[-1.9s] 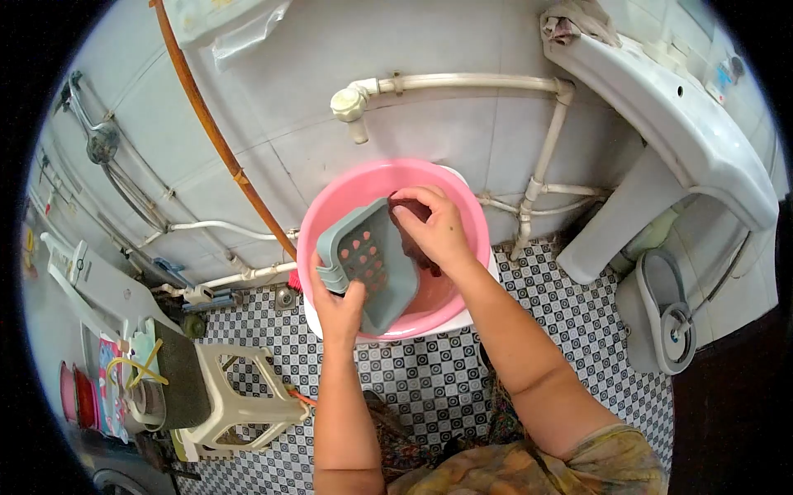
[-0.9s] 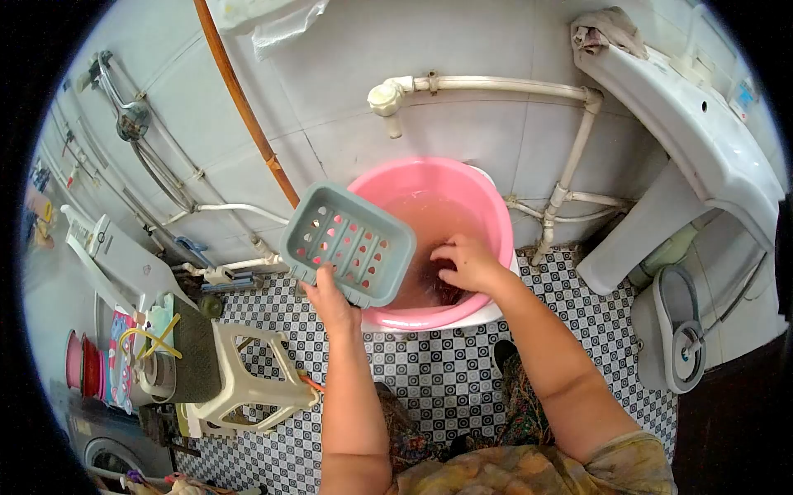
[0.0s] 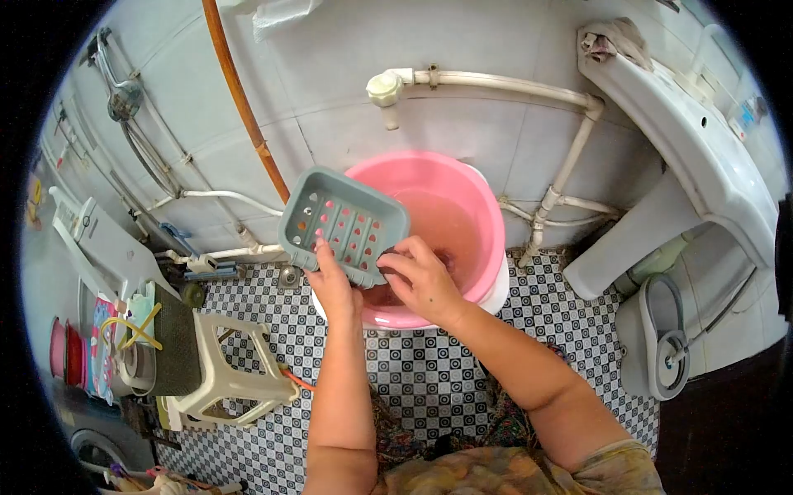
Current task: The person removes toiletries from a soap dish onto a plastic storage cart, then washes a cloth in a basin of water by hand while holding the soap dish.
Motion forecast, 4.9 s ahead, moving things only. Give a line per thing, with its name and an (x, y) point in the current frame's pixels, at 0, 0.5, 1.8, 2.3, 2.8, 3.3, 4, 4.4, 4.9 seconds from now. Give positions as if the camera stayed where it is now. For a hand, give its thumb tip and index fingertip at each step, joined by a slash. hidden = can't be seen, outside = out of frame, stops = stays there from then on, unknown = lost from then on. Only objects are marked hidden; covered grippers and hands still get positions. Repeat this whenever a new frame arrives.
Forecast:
grey-green perforated plastic soap dish: (344, 229) (357, 231) (332, 242) (340, 244) (337, 244) (344, 241) (349, 244) (367, 245) (379, 224)
dark maroon cloth: (399, 280) (438, 245) (432, 260) (436, 251) (433, 248) (432, 254) (437, 251) (445, 252) (445, 252)
left hand: (322, 243)/(316, 233) (326, 241)/(331, 230) (296, 249)/(311, 242) (304, 247)/(319, 242) (299, 247)/(318, 241) (313, 251)/(313, 241) (320, 249)/(319, 239) (329, 249)/(340, 240) (343, 253)/(352, 239)
right hand: (394, 278)/(386, 263) (443, 222)/(442, 207) (455, 250)/(431, 234) (443, 262)/(425, 245) (438, 229)/(431, 221) (436, 219)/(428, 215) (436, 229)/(433, 206) (410, 226)/(408, 216) (394, 232)/(400, 219)

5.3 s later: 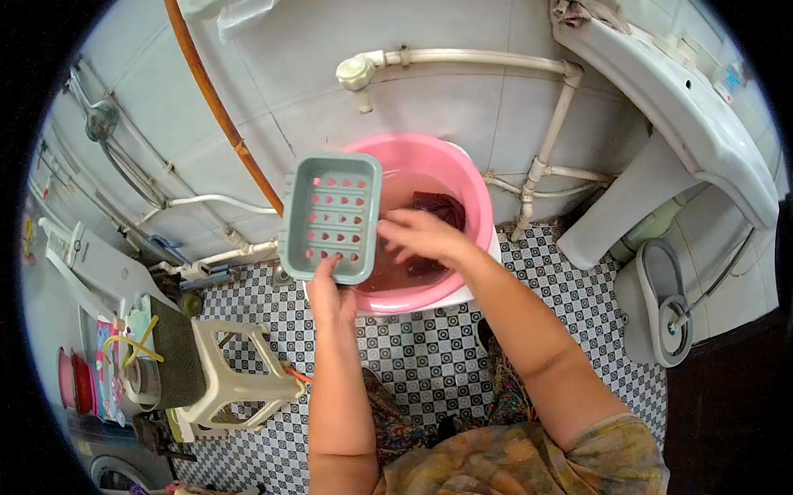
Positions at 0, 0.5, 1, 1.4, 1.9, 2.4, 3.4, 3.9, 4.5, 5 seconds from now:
grey-green perforated plastic soap dish: (332, 218) (330, 221) (349, 228) (366, 237) (360, 236) (331, 229) (311, 225) (319, 224) (328, 224) (340, 222)
dark maroon cloth: (434, 228) (418, 235) (423, 221) (425, 226) (425, 236) (416, 256) (416, 256) (416, 256) (416, 256) (401, 250)
left hand: (338, 259)/(325, 243) (326, 262)/(314, 244) (322, 257)/(310, 239) (334, 263)/(320, 237) (330, 268)/(317, 243) (310, 270)/(302, 247) (299, 262)/(305, 251) unknown
right hand: (378, 230)/(376, 225) (441, 207)/(437, 200) (420, 175)/(418, 170) (405, 180)/(405, 167) (405, 196)/(401, 186) (404, 232)/(400, 223) (401, 404)/(383, 416) unknown

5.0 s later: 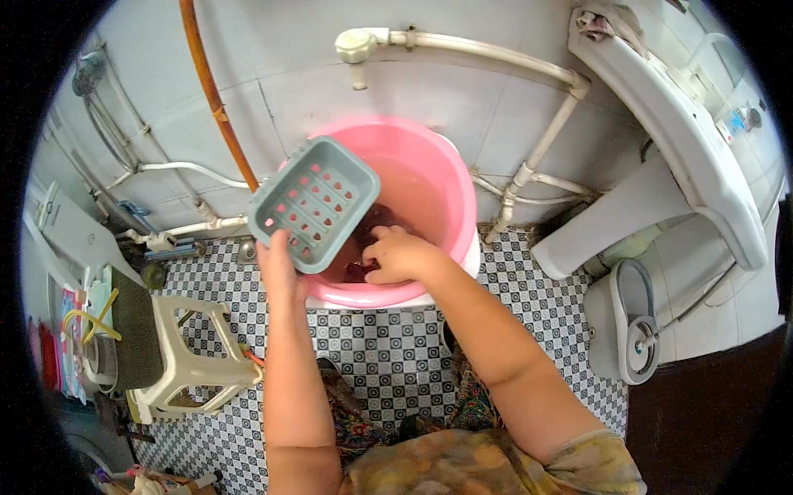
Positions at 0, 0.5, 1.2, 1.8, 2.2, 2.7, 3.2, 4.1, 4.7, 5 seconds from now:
grey-green perforated plastic soap dish: (315, 204) (322, 207) (371, 212) (373, 215) (373, 210) (367, 213) (374, 205) (354, 208) (368, 209) (371, 200)
dark maroon cloth: (375, 241) (406, 236) (349, 222) (386, 194) (361, 201) (348, 230) (363, 220) (389, 190) (372, 214) (352, 233)
left hand: (287, 230)/(280, 215) (289, 218)/(285, 212) (323, 216)/(333, 216) (337, 216)/(339, 208) (330, 216)/(334, 206) (321, 210)/(332, 205) (317, 210)/(330, 203) (305, 204)/(310, 198) (324, 207)/(320, 199) (326, 208)/(312, 200)
right hand: (376, 281)/(368, 260) (403, 232)/(403, 212) (340, 243)/(331, 213) (395, 208)/(391, 178) (367, 218)/(358, 192) (357, 254)/(340, 241) (367, 249)/(354, 252) (384, 217)/(383, 211) (378, 240)/(363, 229) (361, 264)/(351, 259)

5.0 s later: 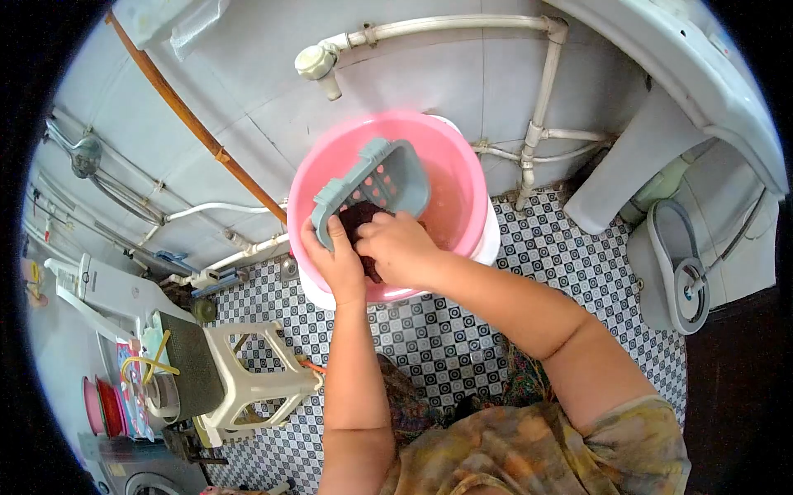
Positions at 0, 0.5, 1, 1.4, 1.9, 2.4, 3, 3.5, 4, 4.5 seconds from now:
grey-green perforated plastic soap dish: (372, 198) (367, 205) (368, 208) (362, 199) (370, 207) (349, 204) (361, 215) (349, 213) (342, 217) (372, 223)
dark maroon cloth: (363, 233) (393, 196) (391, 206) (361, 224) (394, 202) (394, 197) (394, 184) (427, 180) (425, 216) (394, 175)
left hand: (330, 217)/(318, 212) (325, 213)/(318, 208) (322, 218)/(313, 215) (311, 219)/(306, 215) (334, 213)/(320, 209) (323, 225)/(296, 201) (350, 240)/(344, 205) (314, 238)/(297, 214) (309, 242)/(294, 218) (332, 244)/(321, 215)
right hand: (378, 260)/(368, 257) (401, 223)/(395, 219) (386, 237)/(386, 232) (372, 253)/(370, 253) (402, 221)/(393, 211) (395, 191)/(382, 165) (409, 175)/(398, 149) (432, 168)/(426, 148) (431, 208)/(420, 195) (409, 168)/(395, 148)

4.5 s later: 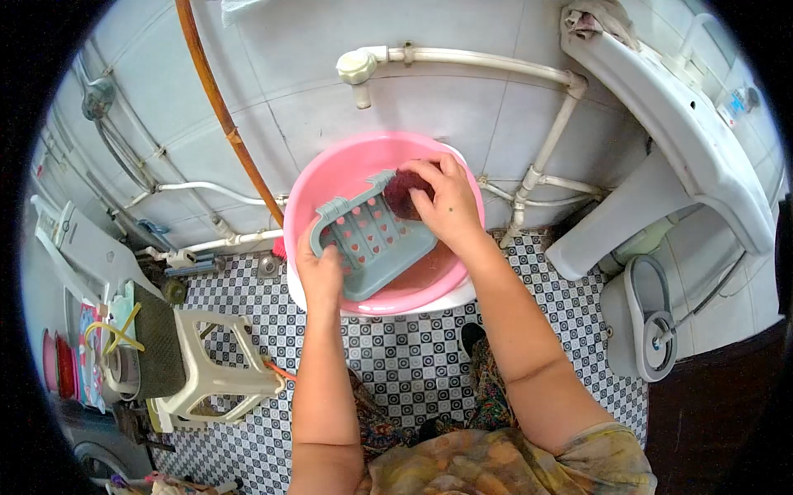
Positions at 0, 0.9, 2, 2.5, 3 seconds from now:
grey-green perforated plastic soap dish: (374, 236) (335, 212) (348, 211) (349, 212) (343, 214)
dark maroon cloth: (408, 194) (417, 254) (393, 247) (429, 218) (425, 238)
left hand: (331, 250)/(325, 219) (282, 227)/(288, 218) (297, 224)/(306, 213) (290, 222)/(300, 212) (284, 223)/(296, 212)
right hand: (423, 191)/(415, 169) (421, 245)/(416, 236) (401, 240)/(386, 220) (439, 201)/(440, 180) (416, 270)/(395, 251)

